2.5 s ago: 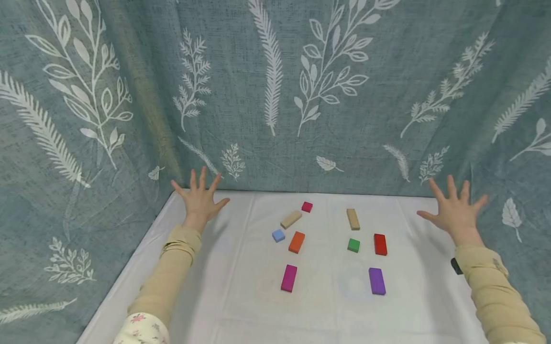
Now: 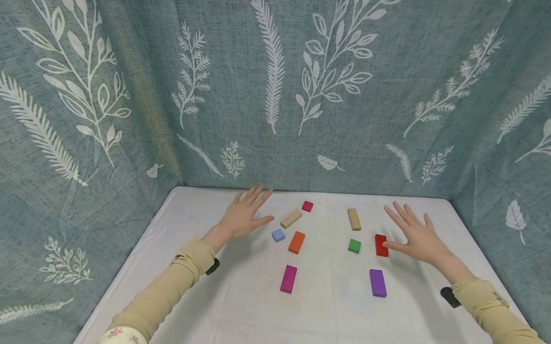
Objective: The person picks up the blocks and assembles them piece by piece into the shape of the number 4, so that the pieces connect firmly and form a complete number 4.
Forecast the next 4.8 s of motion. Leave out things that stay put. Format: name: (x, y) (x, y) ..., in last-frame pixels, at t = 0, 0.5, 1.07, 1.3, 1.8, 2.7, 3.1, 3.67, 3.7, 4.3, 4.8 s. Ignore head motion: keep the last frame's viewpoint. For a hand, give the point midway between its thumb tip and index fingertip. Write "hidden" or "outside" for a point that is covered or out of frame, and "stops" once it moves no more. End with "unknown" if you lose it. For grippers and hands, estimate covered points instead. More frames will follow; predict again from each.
magenta rectangular block: (288, 279) (288, 279) (288, 279) (288, 279) (288, 279) (289, 279) (289, 279) (299, 273) (300, 273) (319, 265) (327, 262)
purple rectangular block: (378, 283) (378, 283) (378, 283) (378, 283) (378, 283) (377, 282) (376, 281) (373, 274) (374, 275) (372, 271) (371, 271)
right hand: (371, 224) (359, 234) (355, 249) (356, 258) (359, 270) (361, 278) (361, 278) (359, 272) (359, 271) stops

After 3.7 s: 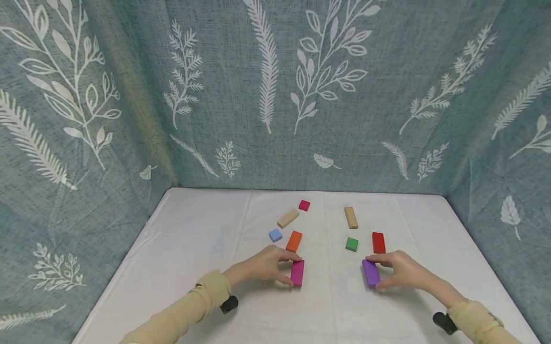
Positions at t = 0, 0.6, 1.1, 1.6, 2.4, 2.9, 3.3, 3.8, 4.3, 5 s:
magenta rectangular block: (297, 273) (316, 265) (324, 262) (328, 262) stops
purple rectangular block: (371, 273) (369, 270) (369, 269) (365, 270) (360, 270) (352, 273) (345, 280) (340, 283) (337, 284) (332, 284)
left hand: (287, 270) (306, 262) (314, 259) stops

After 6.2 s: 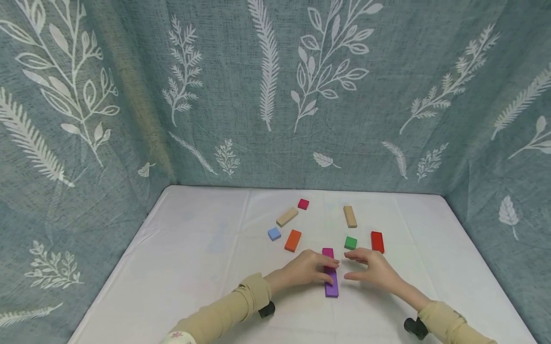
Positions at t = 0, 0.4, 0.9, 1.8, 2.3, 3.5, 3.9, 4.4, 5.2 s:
green square block: (350, 243) (350, 243) (350, 243) (350, 243) (350, 243) (350, 242) (351, 242) (349, 241) (339, 230)
right hand: (331, 263) (334, 260) (337, 253) (344, 237) (338, 236) (338, 241) (339, 241) (338, 237) (328, 229)

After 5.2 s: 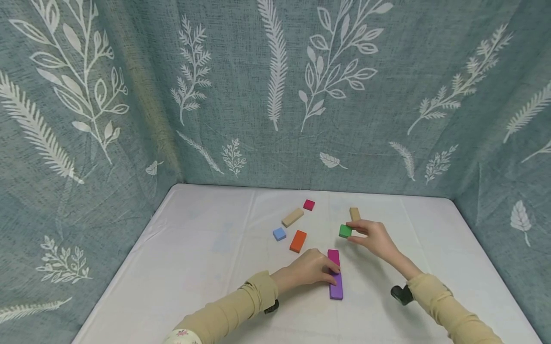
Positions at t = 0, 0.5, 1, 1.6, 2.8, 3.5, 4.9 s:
green square block: (345, 231) (339, 229) (337, 234) (334, 241) stops
right hand: (334, 230) (328, 228) (325, 233) (323, 238) (321, 242) (321, 243) (332, 232)

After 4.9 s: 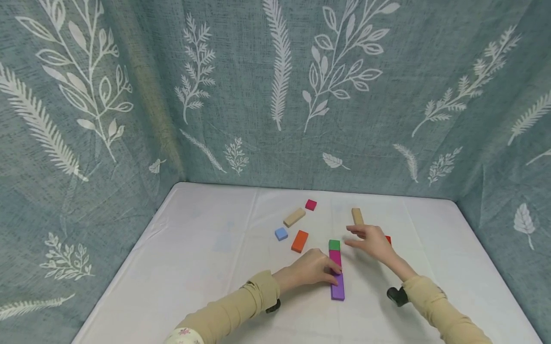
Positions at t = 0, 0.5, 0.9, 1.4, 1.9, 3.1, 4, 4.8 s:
red rectangular block: (388, 240) (388, 240) (388, 240) (388, 240) (385, 244) (382, 246) (380, 236) (369, 235)
right hand: (334, 232) (351, 229) (365, 229) (378, 231) (374, 243) (370, 244) (367, 233) (356, 232)

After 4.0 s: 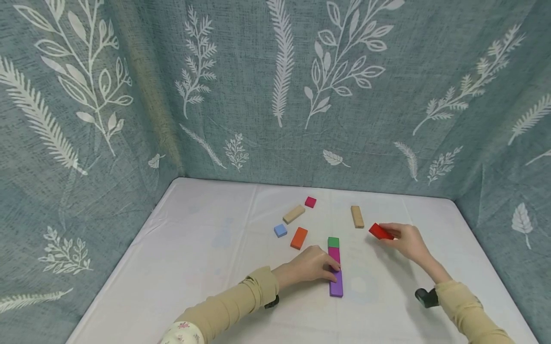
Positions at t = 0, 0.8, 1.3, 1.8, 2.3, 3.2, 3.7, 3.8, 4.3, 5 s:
red rectangular block: (381, 233) (371, 232) (364, 231) (360, 235) (357, 238) (351, 245) stops
right hand: (367, 231) (356, 230) (349, 229) (345, 233) (342, 236) (336, 241) stops

